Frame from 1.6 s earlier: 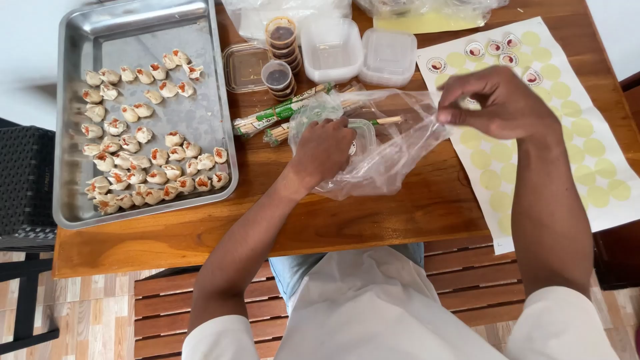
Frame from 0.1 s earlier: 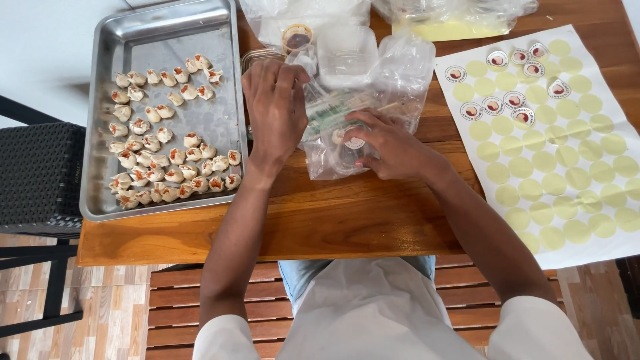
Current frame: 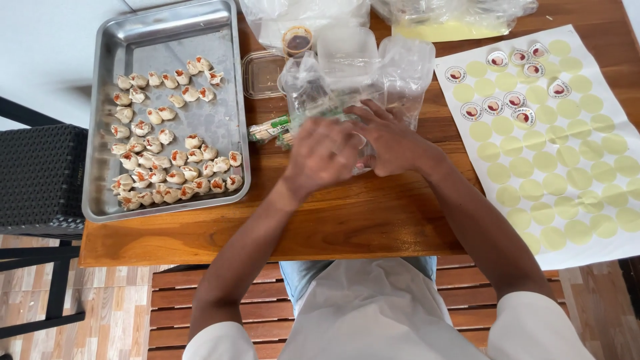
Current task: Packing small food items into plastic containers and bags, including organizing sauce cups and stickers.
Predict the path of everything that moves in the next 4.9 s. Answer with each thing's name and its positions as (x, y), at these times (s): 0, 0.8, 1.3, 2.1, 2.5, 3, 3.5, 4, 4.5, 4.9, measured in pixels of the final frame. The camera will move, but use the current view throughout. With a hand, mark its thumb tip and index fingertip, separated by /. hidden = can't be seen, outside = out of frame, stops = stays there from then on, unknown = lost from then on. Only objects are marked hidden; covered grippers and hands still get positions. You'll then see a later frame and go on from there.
clear lidded food container with round sticker: (360, 145) (369, 175) (379, 186) (379, 187) (380, 187) (376, 184) (375, 195) (377, 196) (374, 188) (366, 176)
clear plastic bag: (360, 105) (366, 139) (374, 156) (372, 164) (371, 164) (378, 161) (371, 166) (374, 166) (366, 161) (356, 155)
bundle of chopsticks in green-printed wrappers: (320, 120) (320, 120) (337, 135) (321, 125) (296, 134) stops
single wrapped pair of chopsticks: hidden hidden (399, 152) (399, 155) (400, 155) (400, 155) (401, 155) (404, 156) (398, 147) (383, 139)
left hand: (342, 128)/(346, 141) (377, 211)/(361, 145) (379, 220)/(370, 155) (380, 221)/(373, 157) (380, 223)/(373, 156) (379, 222)/(356, 144) (376, 145)/(363, 128) (390, 131)/(382, 132) (376, 119)/(381, 115) (375, 119)/(372, 109)
right hand: (355, 164)/(337, 129) (369, 210)/(358, 146) (402, 116)/(398, 109) (378, 109)/(378, 106) (386, 100)/(375, 105) (366, 207)/(368, 177) (364, 216)/(361, 187) (364, 218)/(360, 186) (365, 211)/(355, 170) (376, 167)/(387, 126)

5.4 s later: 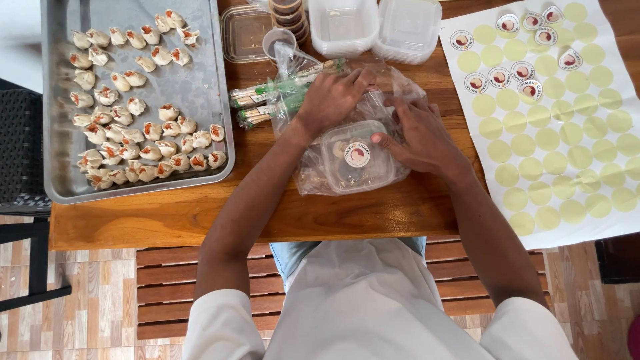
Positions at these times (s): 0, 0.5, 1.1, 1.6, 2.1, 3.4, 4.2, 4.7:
clear lidded food container with round sticker: (357, 156) (355, 156) (354, 152) (354, 150) (355, 149) (356, 157) (348, 136) (373, 68)
clear plastic bag: (352, 128) (350, 123) (353, 113) (356, 116) (358, 121) (360, 137) (350, 130) (371, 66)
single wrapped pair of chopsticks: (383, 118) (385, 124) hidden hidden hidden hidden (374, 84) hidden
left hand: (370, 88)/(367, 79) (374, 73)/(362, 54) (355, 175)/(348, 131) (356, 176)/(344, 128) (363, 175)/(344, 118) (368, 181)/(350, 127) (350, 157)/(328, 94) (323, 95)/(324, 70)
right hand: (373, 136)/(386, 104) (371, 134)/(389, 93) (348, 194)/(343, 125) (348, 196)/(343, 113) (351, 180)/(346, 114) (372, 144)/(365, 106) (432, 114)/(367, 87) (393, 55)/(405, 17)

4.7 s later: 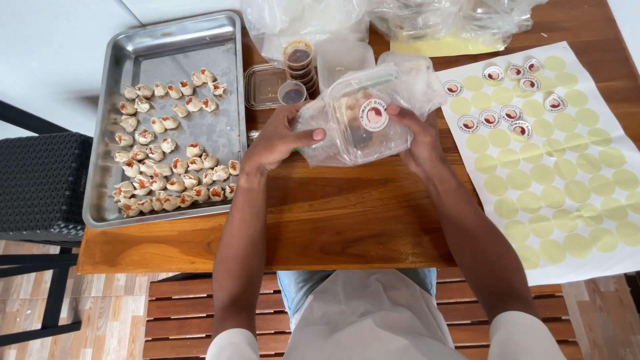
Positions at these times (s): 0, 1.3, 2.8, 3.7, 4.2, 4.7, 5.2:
clear lidded food container with round sticker: (370, 115) (355, 137) (372, 123) (352, 123) stops
clear plastic bag: (368, 113) (349, 133) (367, 123) (350, 123) (354, 121) stops
single wrapped pair of chopsticks: hidden (390, 108) hidden (390, 97) (395, 93) (380, 90) (386, 88)
left hand: (327, 137)/(329, 117) (348, 158)/(346, 131) (362, 167)/(358, 140) (345, 122)/(325, 107) (352, 135)/(332, 109) (360, 136)/(332, 114) (363, 141)/(341, 115)
right hand: (385, 104)/(396, 75) (380, 131)/(365, 128) (385, 111)/(387, 94) (351, 139)/(366, 101) (355, 138)/(365, 103) (357, 130)/(382, 110) (362, 128)/(387, 107)

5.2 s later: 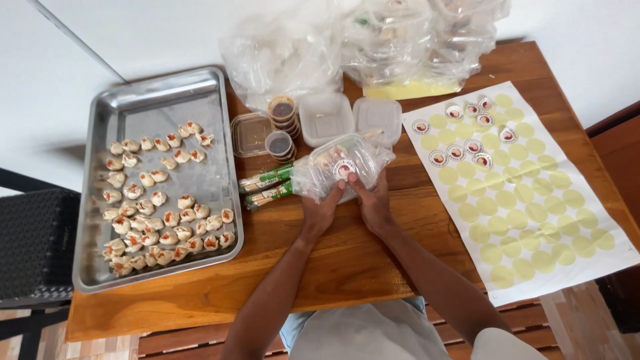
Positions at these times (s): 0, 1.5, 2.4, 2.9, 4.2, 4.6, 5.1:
clear lidded food container with round sticker: (342, 166) (390, 7) (381, 2) (385, 3) (380, 1) stops
clear plastic bag: (341, 166) (386, 13) (377, 7) stops
left hand: (349, 182)/(326, 160) (353, 208)/(348, 178) (355, 203)/(352, 178) (353, 207)/(351, 185) (348, 210)/(346, 189) stops
right hand: (348, 172)/(367, 151) outside outside (367, 5)/(382, 7) (448, 57)/(457, 34) (443, 84)/(442, 67) (398, 100)/(393, 98)

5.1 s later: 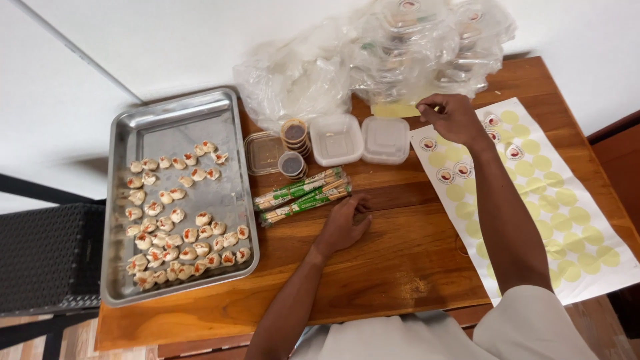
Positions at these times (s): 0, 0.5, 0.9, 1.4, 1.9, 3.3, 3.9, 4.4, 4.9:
clear plastic bag: hidden hidden hidden (308, 76) (298, 74) (337, 169) (339, 175) (362, 183) (365, 189)
left hand: (371, 216)/(368, 197) (370, 215)/(369, 198) (371, 215)/(371, 198) (370, 214)/(370, 197) (369, 215)/(370, 202) (308, 165)/(318, 177) (322, 176)/(326, 172) (378, 210)/(355, 189) (354, 195)/(354, 187)
right hand: (424, 110)/(418, 107) (323, 101)/(310, 95) (324, 108)/(319, 106) (308, 104)/(307, 101) (303, 57)/(315, 63) (377, 187)/(377, 183) (357, 224)/(363, 187) (376, 193)/(379, 185) (365, 192)/(366, 192)

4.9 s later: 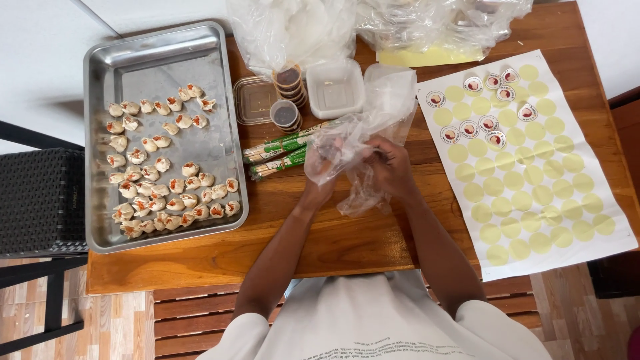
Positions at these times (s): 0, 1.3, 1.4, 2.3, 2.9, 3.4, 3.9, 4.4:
clear plastic bag: (362, 145) (377, 151) (380, 153) (365, 160) (373, 153) (382, 160) (379, 156) (379, 155)
left hand: (350, 151)/(351, 142) (343, 141)/(347, 141) (351, 139)/(352, 145) (353, 143)/(349, 138) (339, 155)/(325, 125) (370, 176)/(367, 158) (369, 169)/(354, 155) (360, 169)/(354, 157)
right hand: (362, 149)/(362, 149) (419, 128)/(418, 126) (423, 124)/(419, 125) (363, 166)/(356, 157) (390, 170)/(384, 147) (399, 169)/(388, 145) (418, 151)/(401, 138) (407, 158)/(407, 138)

